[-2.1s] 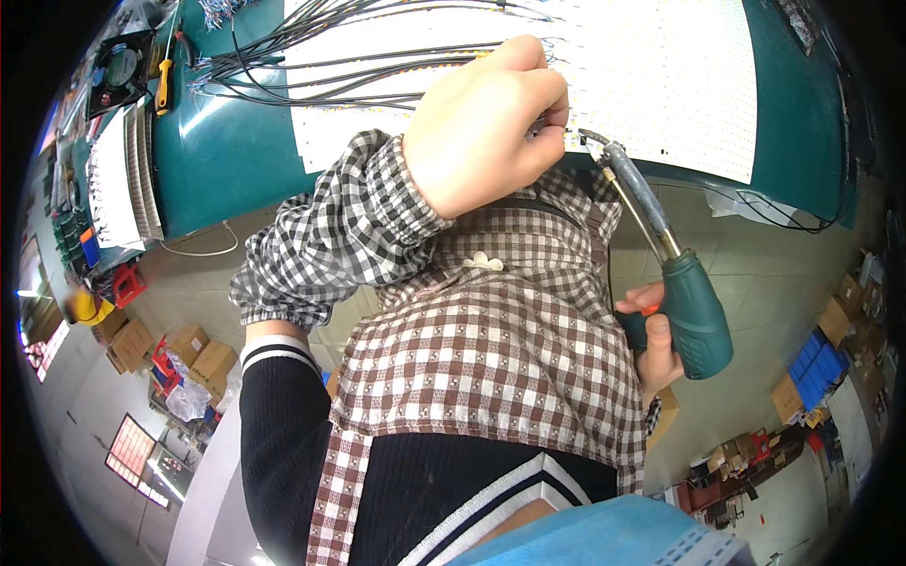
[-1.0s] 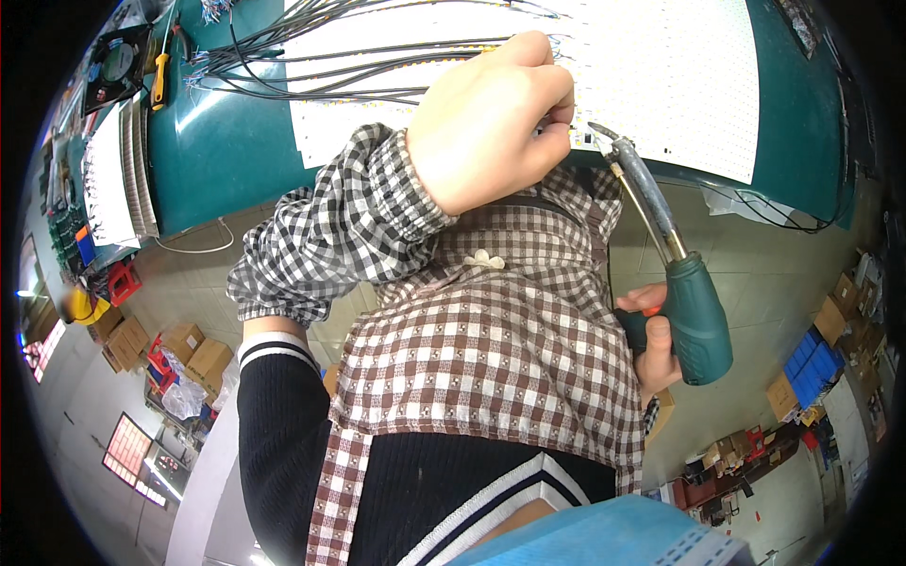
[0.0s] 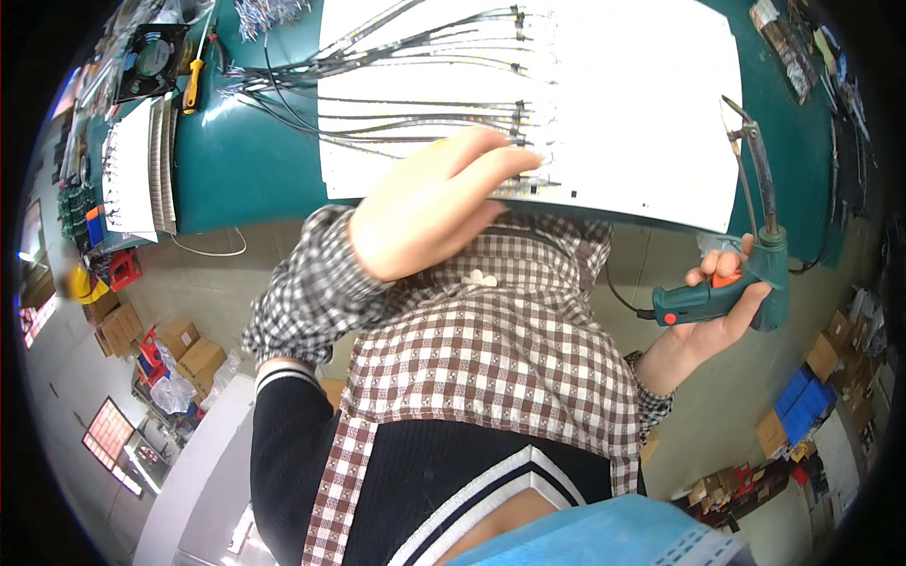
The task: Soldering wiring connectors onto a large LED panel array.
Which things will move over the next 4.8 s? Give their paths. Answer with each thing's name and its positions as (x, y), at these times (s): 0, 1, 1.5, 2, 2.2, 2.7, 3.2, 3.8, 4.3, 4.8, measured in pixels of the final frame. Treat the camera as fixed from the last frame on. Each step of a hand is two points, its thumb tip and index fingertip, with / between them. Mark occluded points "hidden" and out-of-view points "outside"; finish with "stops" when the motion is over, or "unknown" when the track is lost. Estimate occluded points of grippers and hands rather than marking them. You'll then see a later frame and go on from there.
green soldering gun: (757, 272) (777, 164) (780, 154) (775, 140) (775, 139) (780, 131) (757, 115) (761, 111) (793, 123) (820, 135)
LED panel with soldered wires: (545, 99) (545, 99) (544, 91) (524, 92) (515, 109) (529, 100) (477, 115) (135, 244) (175, 154) (191, 148)
left hand: (490, 195)/(529, 149) (338, 137)/(324, 78) (343, 129)/(318, 107) (331, 143)/(304, 124) (315, 159)/(294, 138) (377, 210)/(383, 202) (329, 231)/(321, 209) (110, 340)/(110, 327) (123, 228)/(133, 232) (157, 200)/(154, 206)
right hand: (770, 293)/(746, 232) (806, 175)/(765, 125) (804, 170)/(764, 122) (795, 153)/(753, 108) (794, 147)/(752, 103) (799, 139)/(757, 97) (789, 131)/(754, 89) (781, 120)/(752, 86) (758, 58)/(722, 51) (839, 146)/(819, 124)

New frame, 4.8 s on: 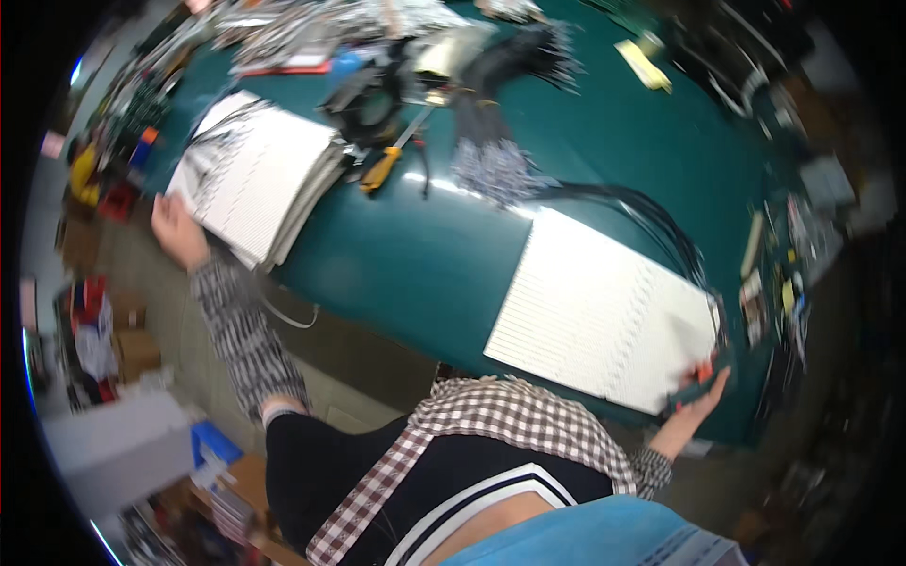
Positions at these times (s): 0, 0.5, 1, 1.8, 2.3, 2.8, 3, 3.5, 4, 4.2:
green soldering gun: (708, 371) (719, 364) (718, 355) (711, 345) (728, 350) (727, 352) (726, 346) (729, 327) stops
bare white LED panel: (612, 311) (610, 309) (582, 299) stops
small bunch of black wires: (644, 209) (644, 209) (640, 212) (661, 118) (555, 274) (544, 281) (533, 282) stops
thick bundle of black wires: (488, 85) (488, 85) (488, 85) (488, 85) (488, 85) (488, 85) (488, 85) (468, 62) (464, 75) (469, 79)
left hand: (190, 187)/(181, 186) (555, 298)/(538, 252) (638, 215)/(658, 194) (656, 124)/(656, 118) (592, 273)/(590, 274) (588, 280)/(600, 263) (558, 225)/(567, 203) (461, 77)/(446, 66) (470, 100)/(436, 84) (482, 95)/(447, 88)
right hand: (721, 377)/(711, 363) (723, 367)/(713, 347) (714, 370)/(702, 348) (716, 359)/(705, 340) (731, 359)/(720, 343) (738, 350)/(722, 343) (736, 352)/(716, 351) (715, 320)/(714, 320) (682, 311)/(685, 300) (682, 311)/(683, 300)

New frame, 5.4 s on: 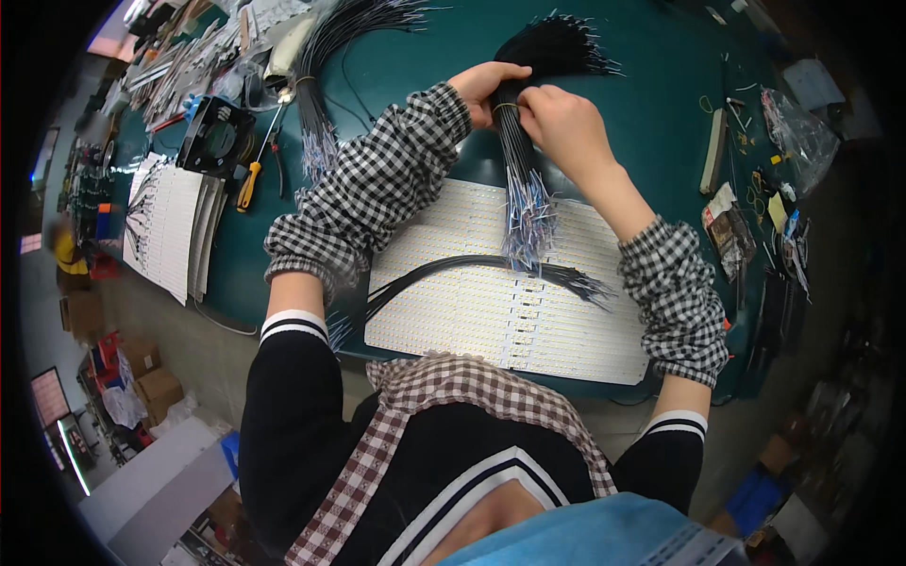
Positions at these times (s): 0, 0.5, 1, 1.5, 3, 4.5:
thick bundle of black wires: (510, 106) (514, 108) (512, 93) outside (500, 89) (557, 115)
yellow rubber band: (507, 106) (515, 108) (509, 129) (727, 124) hidden hidden
left hand: (523, 71)/(525, 84) (528, 79)/(528, 90) (534, 69)/(522, 71) outside (376, 58)/(357, 48) (400, 17)/(434, 3)
right hand: (524, 111)/(526, 103) (533, 116)/(535, 112) (525, 159)/(528, 152) (704, 160)/(711, 153) (569, 117)/(567, 73) (610, 54)/(608, 47)

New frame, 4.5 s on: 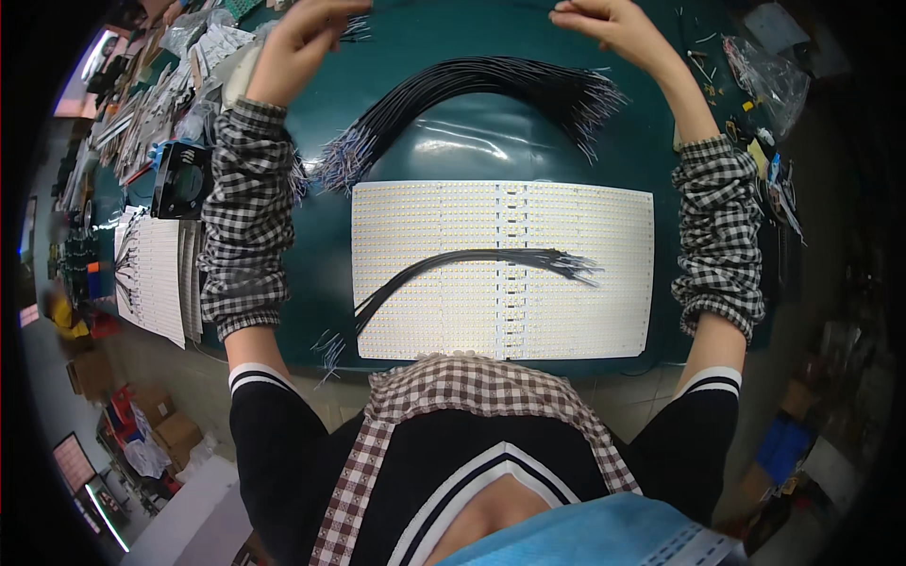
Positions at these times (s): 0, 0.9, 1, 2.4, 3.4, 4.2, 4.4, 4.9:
green soldering gun: hidden (718, 288) (715, 285) (689, 305) hidden (711, 279) (713, 278) (788, 359)
thick bundle of black wires: (474, 75) (474, 75) (474, 75) (474, 75) (501, 97) (433, 114) stops
few loose black wires: hidden hidden hidden hidden (298, 222) (461, 205) (455, 200) (399, 158)
left hand: (338, 29)/(369, 8) (483, 67)/(489, 54) (482, 66)/(486, 54) outside (466, 168)/(459, 201) (486, 212)/(494, 196) (482, 208)/(487, 194) (439, 147)/(454, 140)
right hand: (558, 22)/(557, 16) (703, 287)/(707, 299) (705, 286)/(707, 300) (692, 243)/(718, 245) (533, 91)/(533, 63) (694, 277)/(696, 303) (693, 272)/(698, 299) (786, 362)/(789, 346)

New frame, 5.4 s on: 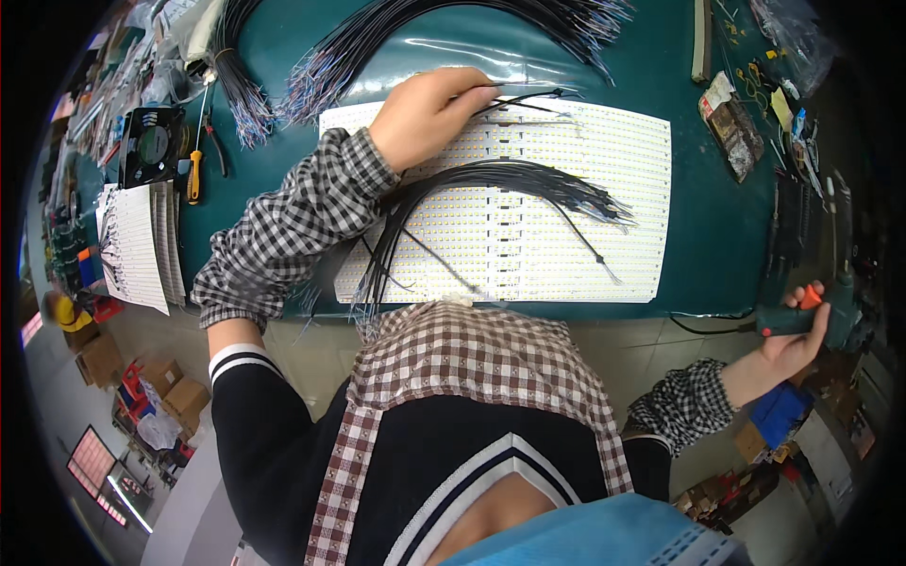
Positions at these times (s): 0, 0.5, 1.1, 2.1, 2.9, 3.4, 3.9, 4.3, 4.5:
green soldering gun: (828, 308) (794, 298) (688, 204) (702, 211) (708, 247) (708, 283) (707, 335) stops
few loose black wires: (474, 102) (515, 144) (479, 125) (504, 122) hidden hidden hidden hidden hidden
left hand: (492, 97)/(494, 92) (527, 166)/(534, 141) (412, 234)/(406, 154) (517, 122)/(516, 112) (476, 74)/(477, 51) unknown
right hand: (823, 312)/(824, 286) (793, 296)/(791, 268) (708, 197)/(688, 165) (710, 208)/(693, 175) (721, 253)/(708, 218) (728, 284)/(725, 254) (713, 317)/(717, 298) (716, 310)/(721, 288) (714, 310)/(719, 287)

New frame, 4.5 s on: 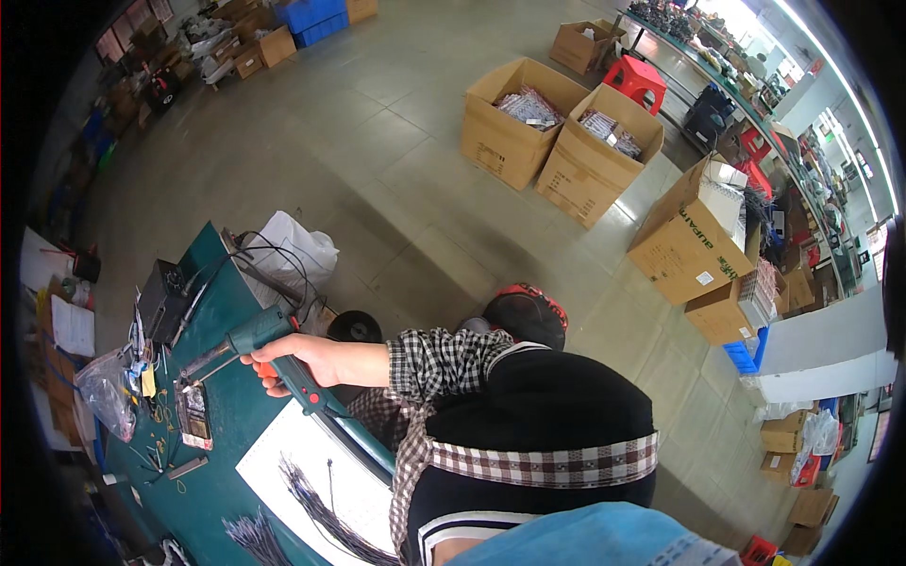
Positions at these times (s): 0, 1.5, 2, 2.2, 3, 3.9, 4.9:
green soldering gun: (269, 340) (217, 370) (216, 375) (215, 371) (208, 316) (227, 345) (206, 316)
left hand: (133, 479)/(120, 456) (331, 558)/(334, 565) outside outside (371, 563)/(371, 555) stops
right hand: (257, 355)/(246, 363) (209, 372)/(214, 383) (208, 376)/(217, 390) (206, 374)/(215, 386) (202, 323)/(209, 328) (235, 342)/(212, 354) (209, 332)/(208, 326)

